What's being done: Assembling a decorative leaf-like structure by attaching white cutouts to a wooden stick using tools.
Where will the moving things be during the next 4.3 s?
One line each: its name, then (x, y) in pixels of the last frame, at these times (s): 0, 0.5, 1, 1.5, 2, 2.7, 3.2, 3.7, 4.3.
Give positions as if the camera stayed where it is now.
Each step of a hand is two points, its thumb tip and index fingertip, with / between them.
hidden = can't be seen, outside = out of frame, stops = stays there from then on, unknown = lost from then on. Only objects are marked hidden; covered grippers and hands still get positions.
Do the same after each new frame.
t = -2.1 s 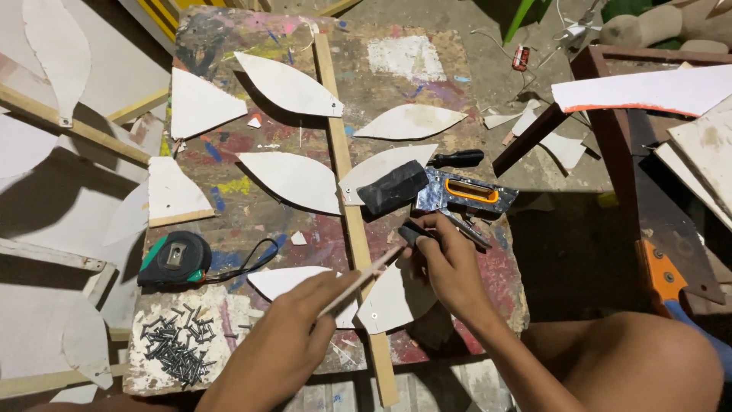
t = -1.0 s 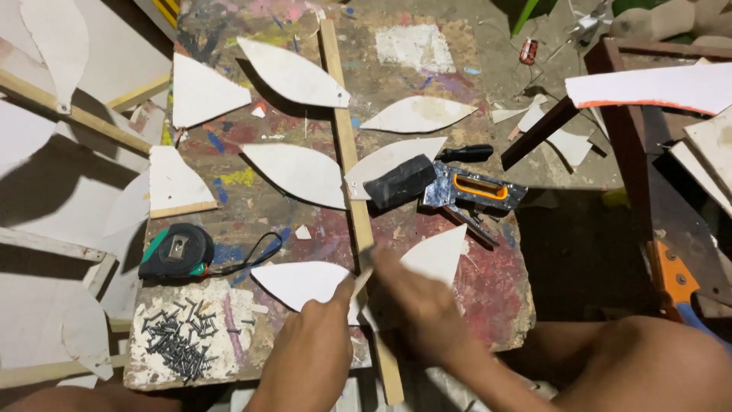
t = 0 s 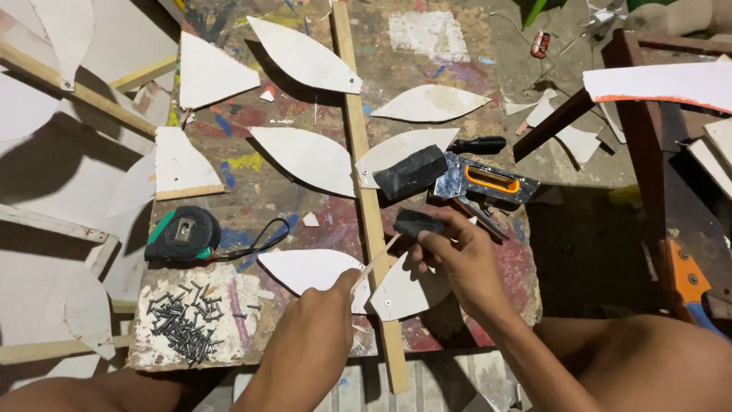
small folded black sandpaper: (416, 224) (404, 227) (396, 236) (407, 226) (408, 239) (407, 228) (381, 242) (391, 231) (383, 240)
left hand: (332, 307)/(354, 288) (326, 315)/(353, 292) (320, 315)/(351, 291) (321, 317)/(351, 293) (320, 316)/(351, 294) (321, 319)/(352, 295) (328, 316)/(355, 288) (335, 318)/(355, 283) (335, 318)/(351, 297)
right hand: (423, 235)/(422, 217) (405, 245)/(408, 225) (413, 247)/(401, 224) (411, 239)/(416, 227) (405, 253)/(397, 223) (424, 249)/(408, 226) (388, 280)/(376, 253) (394, 267)/(382, 243) (404, 262)/(386, 242)

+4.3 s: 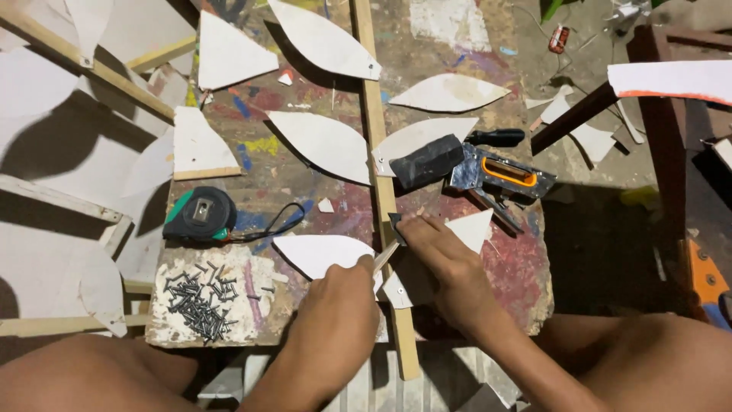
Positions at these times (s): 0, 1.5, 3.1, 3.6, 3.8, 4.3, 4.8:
white leaf cutout with a peach patch: (382, 260) (366, 271) (404, 244) (406, 242) (393, 276) (395, 266) (398, 277)
small folded black sandpaper: (397, 227) (389, 247) (388, 263) (387, 264) (404, 242) (407, 230) (406, 252)
left hand: (347, 301)/(362, 282) (349, 300)/(362, 294) (376, 310)/(384, 288) (376, 305)/(380, 285) (379, 300)/(387, 269) (385, 295)/(393, 256) (368, 301)/(392, 268)
right hand: (416, 249)/(400, 229) (398, 264)/(393, 238) (412, 277)/(405, 256) (432, 258)/(422, 234) (422, 292)/(411, 258) (425, 261)/(415, 242) (442, 286)/(422, 254)

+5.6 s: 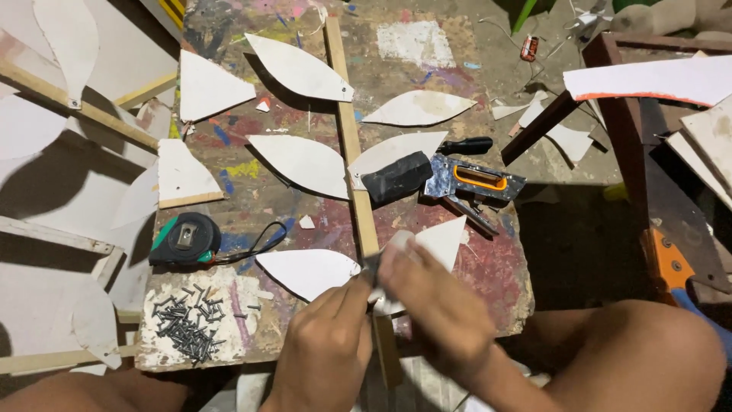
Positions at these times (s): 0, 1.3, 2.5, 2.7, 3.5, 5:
white leaf cutout with a peach patch: (377, 288) (376, 271) (333, 274) (327, 272) (350, 259) (347, 269)
small folded black sandpaper: (373, 267) (400, 243) (391, 211) (407, 203) (407, 194) (440, 224)
left hand: (347, 307)/(372, 277) (352, 314)/(361, 274) (305, 320)/(294, 320) (311, 311)/(303, 296) (339, 290)/(342, 250) (334, 283)/(336, 323)
right hand: (390, 283)/(390, 258) (414, 272)/(407, 245) (413, 228)/(387, 203) (426, 225)/(402, 193) (421, 214)/(407, 184) (411, 219)/(406, 214)

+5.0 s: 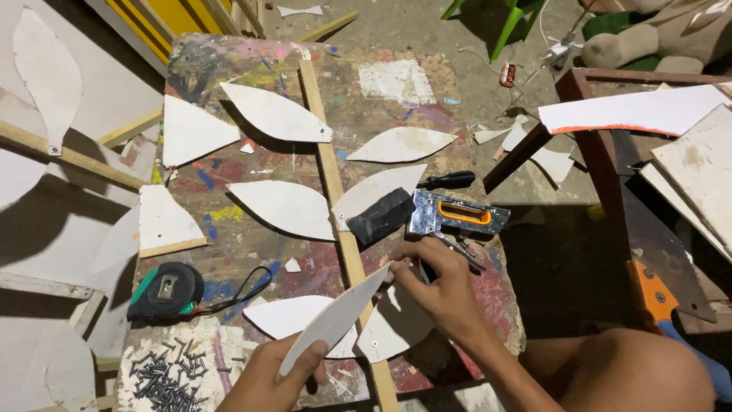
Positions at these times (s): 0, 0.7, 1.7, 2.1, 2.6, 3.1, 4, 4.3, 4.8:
white leaf cutout with a peach patch: (334, 320) (344, 312) (346, 315) (346, 323) (345, 324) (344, 326) (339, 326) (356, 319) (366, 309)
small folded black sandpaper: (426, 270) (426, 277) (435, 280) (436, 272) (433, 269) (431, 270) (446, 276) (446, 287) (436, 298)
left hand: (321, 335)/(323, 377) (327, 332)/(337, 307) (332, 346)/(338, 302) (332, 356)/(339, 306) (333, 355)/(340, 309) (332, 351)/(344, 316) (325, 341)/(339, 353) (340, 348)/(350, 309) (338, 358)/(352, 299)
right hand: (397, 266)/(392, 260) (396, 271)/(401, 262) (406, 269)/(401, 265) (411, 269)/(408, 275) (409, 277)/(409, 271) (408, 280)/(402, 269) (405, 279)/(412, 264) (412, 273)/(412, 271) (426, 268)/(426, 273)

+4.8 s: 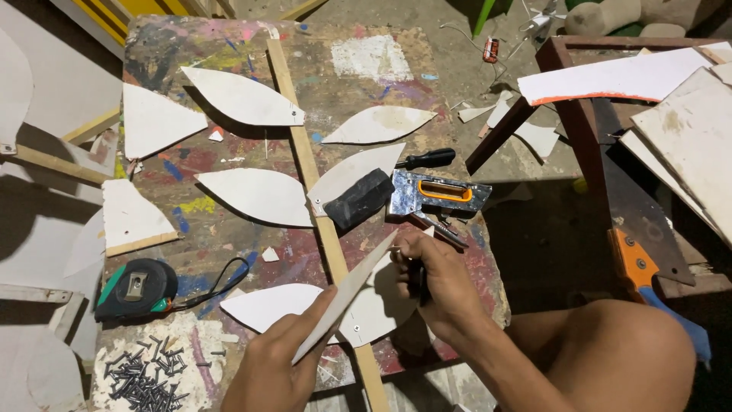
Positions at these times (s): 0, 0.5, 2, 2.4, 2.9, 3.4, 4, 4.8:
white leaf cutout with a peach patch: (345, 294) (323, 291) (334, 289) (329, 261) (291, 230) (282, 222) (378, 286) (407, 248)
small folded black sandpaper: (416, 279) (416, 278) hidden hidden hidden hidden (452, 281) (473, 272)
peeled strip of paper backing: hidden (370, 266) (371, 271) (353, 321) hidden hidden hidden hidden
left hand: (319, 345)/(330, 285) (314, 305)/(331, 353) (308, 272)/(339, 353) (309, 262)/(335, 295) (261, 226)/(294, 258) (228, 216)/(297, 222) (363, 325)/(368, 285) (338, 303)/(348, 276)
right hand: (406, 249)/(405, 254) (392, 275)/(391, 290) (365, 305)/(368, 258) (350, 331)/(351, 308) unknown

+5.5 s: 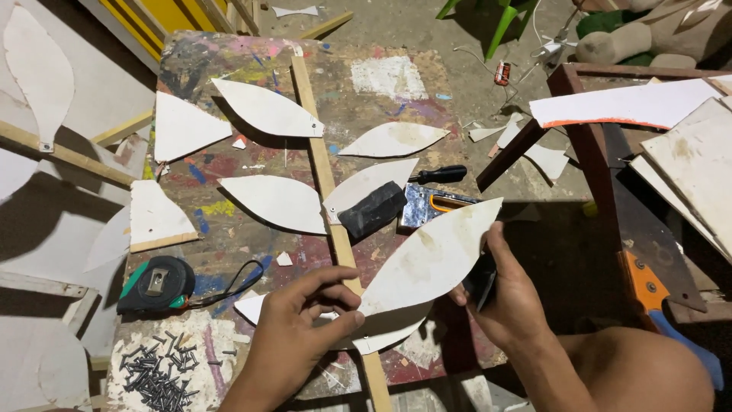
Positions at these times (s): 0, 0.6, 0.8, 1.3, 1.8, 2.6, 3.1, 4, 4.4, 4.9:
white leaf cutout with a peach patch: (430, 259) (412, 261) (398, 262) (394, 253) (356, 255) (358, 265) (397, 132) (371, 103) (368, 101) (364, 94)
small folded black sandpaper: (480, 278) (469, 286) (469, 288) (476, 281) (456, 267) (443, 267) (426, 200) (382, 143) (380, 142) (373, 140)
wooden stick with attached white leaves: (339, 232) (339, 232) (339, 232) (339, 232) (339, 232) (339, 232) (339, 232) (331, 253) (333, 261) (335, 268)
left hand: (362, 317)/(360, 276) (349, 318)/(353, 276) (355, 308)/(355, 279) (345, 301)/(346, 290) (303, 293)/(312, 275) (316, 308)/(325, 273) (349, 181)/(355, 152) (332, 182)/(296, 147) (331, 189)/(295, 152) (332, 194)/(286, 153)
right hand: (491, 224)/(464, 238) (455, 257)/(448, 257) (464, 241)/(436, 234) (484, 226)/(447, 240) (454, 264)/(464, 238) (441, 255)/(447, 253) (416, 173)/(418, 180) (368, 113)/(375, 120) (365, 112)/(374, 121) (358, 107)/(366, 119)

